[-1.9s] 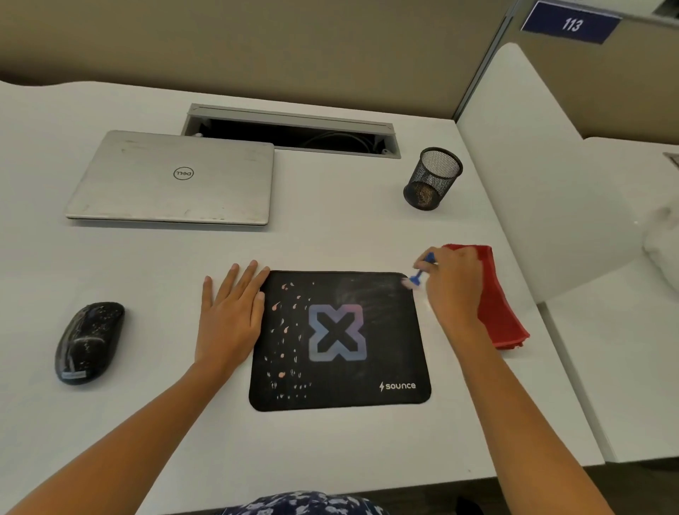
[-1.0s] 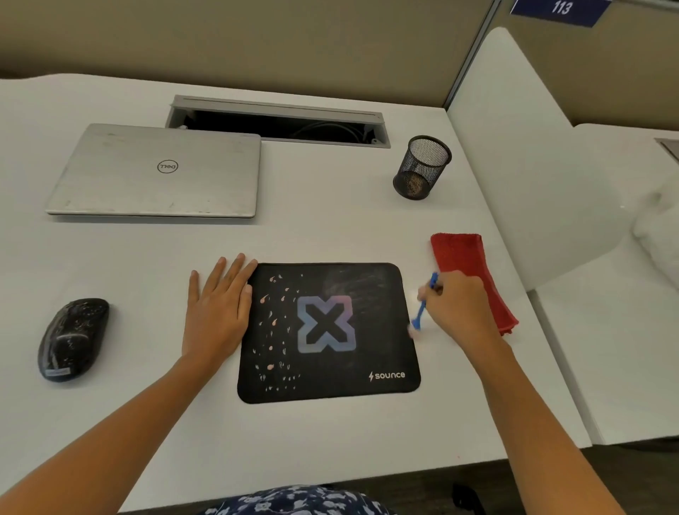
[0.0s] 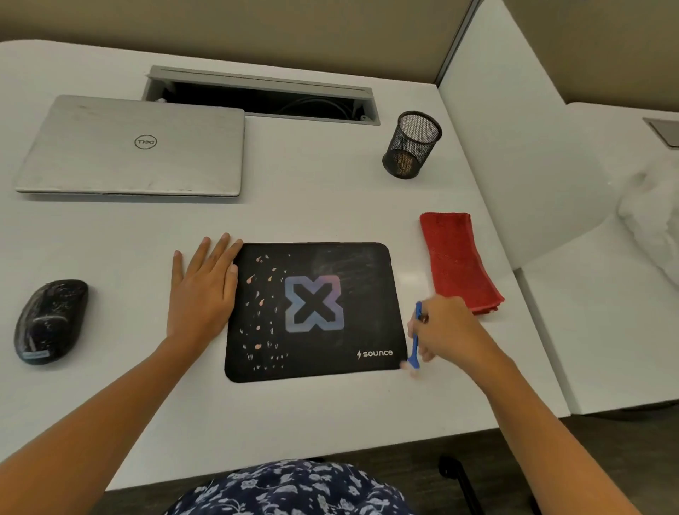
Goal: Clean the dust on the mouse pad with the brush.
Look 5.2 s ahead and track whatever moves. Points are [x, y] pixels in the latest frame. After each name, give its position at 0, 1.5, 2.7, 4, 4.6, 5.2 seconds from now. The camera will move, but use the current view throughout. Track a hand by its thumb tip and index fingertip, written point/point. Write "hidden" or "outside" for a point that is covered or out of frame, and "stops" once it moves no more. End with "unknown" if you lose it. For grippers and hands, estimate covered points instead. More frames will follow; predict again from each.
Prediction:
small blue brush: [415, 337] [385, 342] [395, 267] [329, 241] [357, 237] [401, 302]
right hand: [417, 319]/[417, 325] [398, 337]/[401, 332] [390, 259]/[386, 261] [332, 234]/[330, 229] [364, 226]/[365, 224] [408, 289]/[401, 295]

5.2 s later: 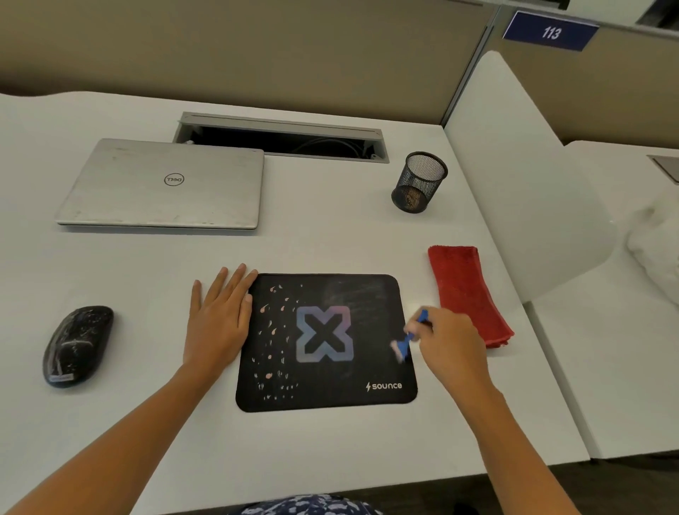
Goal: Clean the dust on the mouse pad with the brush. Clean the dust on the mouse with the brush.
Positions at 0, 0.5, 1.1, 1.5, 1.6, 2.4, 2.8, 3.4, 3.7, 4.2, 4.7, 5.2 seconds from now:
small blue brush: [411, 334] [367, 313] [172, 315] [84, 321] [81, 322] [99, 282] [98, 283] [114, 276] [113, 284] [96, 285] [74, 329] [72, 352]
left hand: [247, 295]/[249, 270] [242, 299]/[238, 274] [79, 376]/[16, 345] [47, 397]/[35, 309] [47, 394]/[46, 304] [56, 383]/[69, 302] stops
right hand: [418, 321]/[411, 328] [370, 302]/[368, 298] [168, 306]/[161, 307] [86, 308]/[75, 314] [83, 308]/[73, 314] [103, 268]/[95, 270] [106, 264]/[100, 267] [112, 259]/[121, 262] [114, 265]/[119, 271] [97, 270]/[97, 276] [78, 321]/[71, 326] [87, 342]/[76, 341]

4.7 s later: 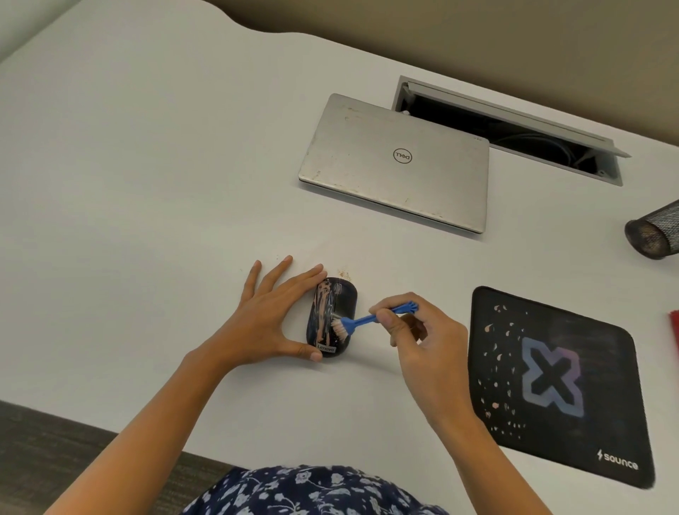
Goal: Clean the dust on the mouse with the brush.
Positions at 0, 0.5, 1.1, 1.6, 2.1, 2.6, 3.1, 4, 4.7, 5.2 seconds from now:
small blue brush: [375, 317] [372, 341] [388, 348] [400, 332] [384, 297] [393, 271] [381, 266] [371, 335] [366, 353] [404, 316]
right hand: [379, 310]/[371, 313] [387, 336]/[377, 331] [399, 350]/[391, 342] [410, 325]/[405, 321] [400, 287]/[393, 287] [398, 261]/[392, 261] [388, 256]/[383, 256] [382, 336]/[374, 329] [376, 358]/[368, 352] [412, 307]/[406, 304]

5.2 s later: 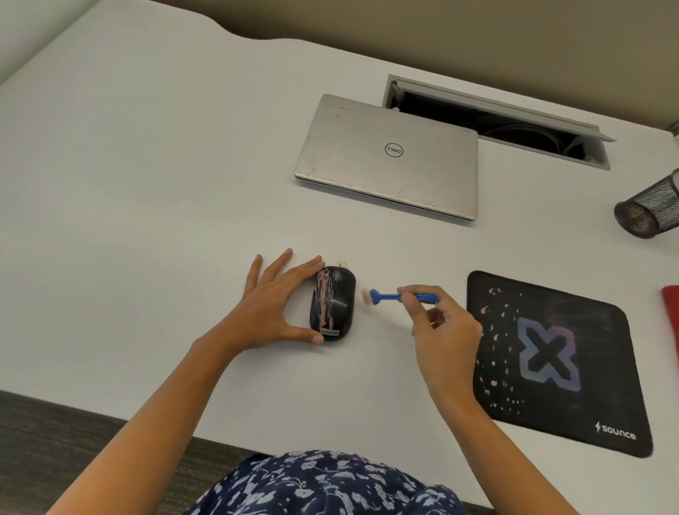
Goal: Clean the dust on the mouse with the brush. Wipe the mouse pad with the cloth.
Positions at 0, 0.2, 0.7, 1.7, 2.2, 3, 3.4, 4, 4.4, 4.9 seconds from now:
small blue brush: [400, 297] [378, 285] [373, 255] [367, 335] [374, 353] [554, 321] outside outside outside outside
left hand: [329, 340]/[324, 260] [329, 340]/[324, 261] [329, 338]/[324, 260] [329, 341]/[324, 261] [329, 340]/[324, 260] [473, 324]/[465, 281] [509, 320]/[484, 277] [502, 318]/[481, 278] stops
right hand: [407, 288]/[401, 285] [395, 272]/[390, 273] [381, 248]/[378, 245] [373, 338]/[364, 334] [383, 348]/[375, 344] [580, 329]/[583, 319] outside outside outside outside

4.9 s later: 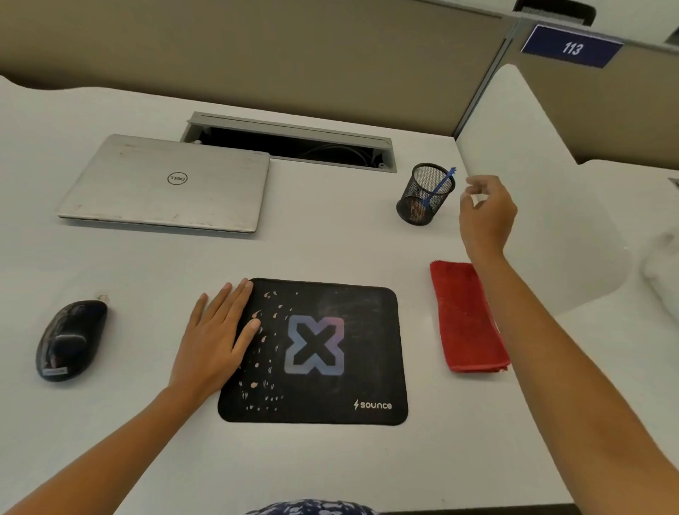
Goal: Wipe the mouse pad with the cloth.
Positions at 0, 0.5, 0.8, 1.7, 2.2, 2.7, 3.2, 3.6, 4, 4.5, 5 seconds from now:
folded red cloth: [467, 316] [467, 316] [475, 314] [316, 343] [314, 382] [310, 332] [305, 401] [300, 323] [297, 397] [301, 323] [336, 405]
left hand: [254, 320]/[246, 283] [253, 320]/[247, 283] [252, 323]/[246, 285] [242, 318]/[243, 284] [240, 318]/[243, 284] [239, 318]/[244, 285] [233, 313]/[244, 283] stops
right hand: [470, 196]/[472, 181] [431, 306]/[451, 278] [452, 303]/[459, 277] [277, 329]/[286, 290] [272, 376]/[265, 340] [274, 317]/[275, 284] [261, 401]/[241, 366] [264, 307]/[263, 275] [255, 405]/[229, 377] [266, 315]/[255, 283] [294, 422]/[264, 398]

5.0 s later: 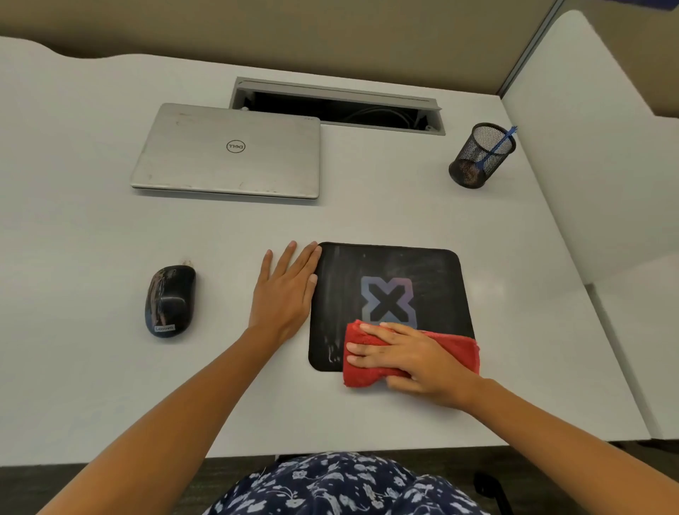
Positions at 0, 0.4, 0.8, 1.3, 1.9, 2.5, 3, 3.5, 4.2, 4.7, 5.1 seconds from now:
folded red cloth: [411, 357] [411, 365] [377, 349] [371, 342] [393, 345] [418, 358] [411, 360] [406, 356] [406, 292] [380, 282] [373, 289]
right hand: [379, 371]/[350, 350] [380, 380]/[348, 360] [348, 364]/[319, 342] [345, 363]/[319, 334] [366, 370]/[340, 337] [380, 380]/[353, 349] [376, 382]/[349, 351] [371, 377]/[342, 350] [376, 302]/[351, 275] [353, 294]/[328, 268] [343, 301]/[319, 275]

